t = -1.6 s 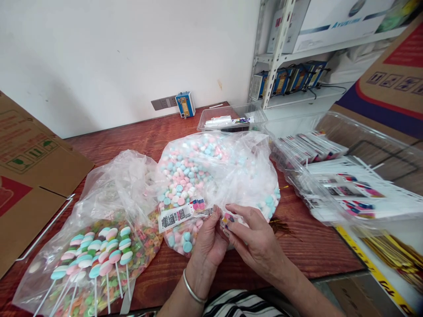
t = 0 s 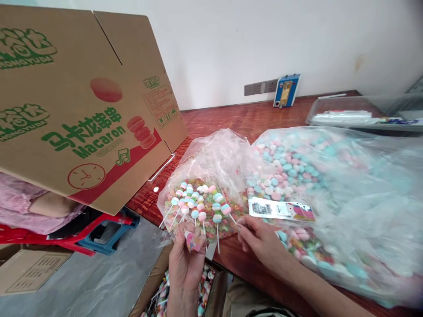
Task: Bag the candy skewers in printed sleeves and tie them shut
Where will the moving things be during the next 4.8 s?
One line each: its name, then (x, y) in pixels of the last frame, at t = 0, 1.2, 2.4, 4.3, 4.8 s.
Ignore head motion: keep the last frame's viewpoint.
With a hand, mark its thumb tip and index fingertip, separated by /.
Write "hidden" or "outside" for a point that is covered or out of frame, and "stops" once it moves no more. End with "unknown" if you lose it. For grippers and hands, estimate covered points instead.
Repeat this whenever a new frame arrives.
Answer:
clear printed candy sleeve: (187, 238) (277, 242) (265, 218) (256, 208) (259, 208)
pastel marshmallow candy skewer: (221, 203) (290, 253) (296, 233) (316, 245) (316, 247)
left hand: (182, 226)/(183, 234) (286, 233)/(279, 241) (266, 206)/(271, 215) (253, 197)/(261, 194) (262, 198)/(264, 200)
right hand: (238, 225)/(239, 236) (316, 294)/outside (330, 278)/(325, 295) (363, 293)/(344, 297) (366, 300)/(351, 295)

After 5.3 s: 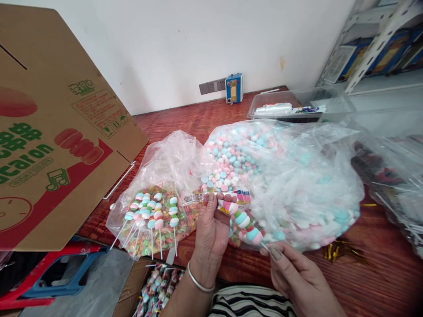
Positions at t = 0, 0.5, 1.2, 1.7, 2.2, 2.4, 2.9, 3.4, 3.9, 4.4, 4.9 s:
clear printed candy sleeve: (209, 200) (217, 200) (241, 184) (250, 177) (249, 176) (248, 175) (253, 175) (252, 172) (267, 178) (264, 174) (255, 175)
pastel marshmallow candy skewer: (243, 222) (247, 222) (269, 210) (278, 198) (275, 196) (273, 195) (275, 192) (272, 191) (276, 188) (273, 185) (267, 188)
left hand: (215, 193)/(217, 196) (229, 194)/(230, 198) (256, 184)/(258, 185) (258, 176)/(269, 176) (268, 171)/(270, 171) (264, 168)/(273, 172) (268, 170)/(275, 170) (263, 164)/(267, 166) (273, 169)/(281, 172) (287, 177)/(289, 179) (259, 158)/(263, 160)
right hand: (270, 249)/(264, 256) (272, 249)/(271, 255) (295, 238)/(295, 251) (301, 223)/(297, 237) (299, 229)/(293, 221) (298, 228)/(292, 231) (299, 218)/(292, 230) (296, 225)/(289, 224) (296, 217)/(290, 220) (291, 214)/(285, 214) (295, 224)/(292, 241)

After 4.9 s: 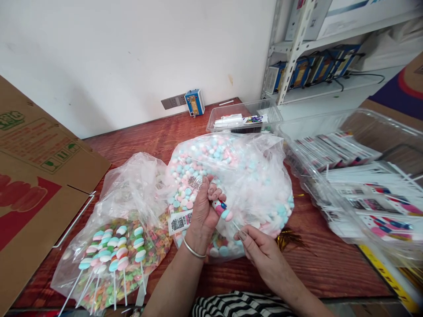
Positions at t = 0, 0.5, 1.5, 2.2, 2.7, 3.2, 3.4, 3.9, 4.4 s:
clear printed candy sleeve: (206, 193) (210, 195) (222, 193) (215, 193) (217, 191) (220, 195) (224, 194) (215, 192) (220, 187)
pastel marshmallow candy skewer: (217, 203) (219, 201) (224, 196) (220, 198) (220, 194) (222, 199) (225, 196) (216, 195) (221, 189)
left hand: (206, 177)/(211, 178) (212, 184)/(220, 186) (221, 184)/(230, 182) (210, 175)/(216, 173) (227, 181)/(226, 185) (218, 177)/(220, 178) (230, 183)/(230, 189) (209, 173)/(213, 173) (220, 178)/(225, 180)
right hand: (241, 232)/(242, 247) (241, 233)/(236, 226) (241, 218)/(239, 225) (243, 225)/(243, 238) (240, 223)/(238, 230) (243, 232)/(240, 227) (242, 228)/(238, 226) (245, 233)/(247, 247) (242, 224)/(241, 227)

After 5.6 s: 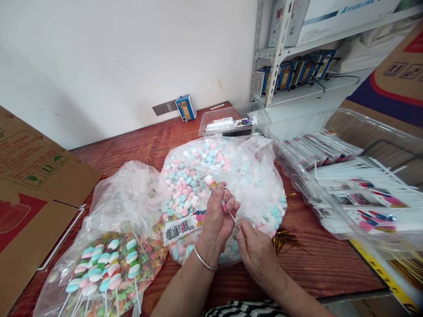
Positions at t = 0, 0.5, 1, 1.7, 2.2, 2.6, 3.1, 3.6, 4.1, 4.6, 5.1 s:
clear printed candy sleeve: (216, 190) (216, 199) (232, 183) (228, 184) (229, 186) (232, 187) (232, 186) (230, 185) (230, 187) (222, 204) (238, 194)
pastel marshmallow candy skewer: (217, 192) (217, 200) (232, 183) (228, 184) (230, 188) (232, 187) (232, 186) (230, 186) (230, 188) (222, 204) (238, 194)
left hand: (221, 184)/(224, 184) (209, 179)/(211, 182) (234, 202)/(225, 194) (229, 202)/(231, 203) (235, 210)/(239, 211) (235, 209)/(236, 205) (230, 196)/(220, 185) (234, 209)/(239, 207) (243, 216)/(245, 213) (217, 178)/(217, 177) (237, 193)/(233, 187)
right hand: (240, 229)/(236, 235) (241, 233)/(238, 240) (247, 219)/(245, 218) (243, 221)/(239, 224) (246, 221)/(243, 229) (248, 221)/(243, 226) (247, 223)/(244, 219) (243, 223)/(241, 218) (249, 220)/(242, 220) (244, 230)/(238, 220) (248, 222)/(239, 205)

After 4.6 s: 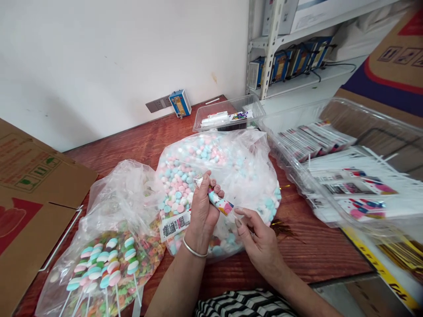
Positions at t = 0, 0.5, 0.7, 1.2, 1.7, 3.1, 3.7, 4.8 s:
clear printed candy sleeve: (215, 199) (232, 188) (233, 188) (229, 188) (225, 181) (225, 188) (230, 186) (217, 207)
pastel marshmallow candy skewer: (215, 199) (232, 188) (233, 188) (229, 188) (225, 182) (226, 189) (230, 186) (217, 207)
left hand: (210, 173)/(210, 172) (230, 188)/(227, 181) (239, 205)/(235, 198) (242, 206)/(230, 193) (226, 196)/(230, 194) (230, 201)/(233, 200) (232, 211)/(238, 210) (224, 194)/(222, 202)
right hand: (238, 223)/(232, 213) (242, 216)/(234, 199) (243, 208)/(236, 196) (250, 205)/(242, 194) (239, 216)/(232, 201) (235, 214)/(229, 192) (241, 219)/(239, 228) (242, 241)/(234, 233)

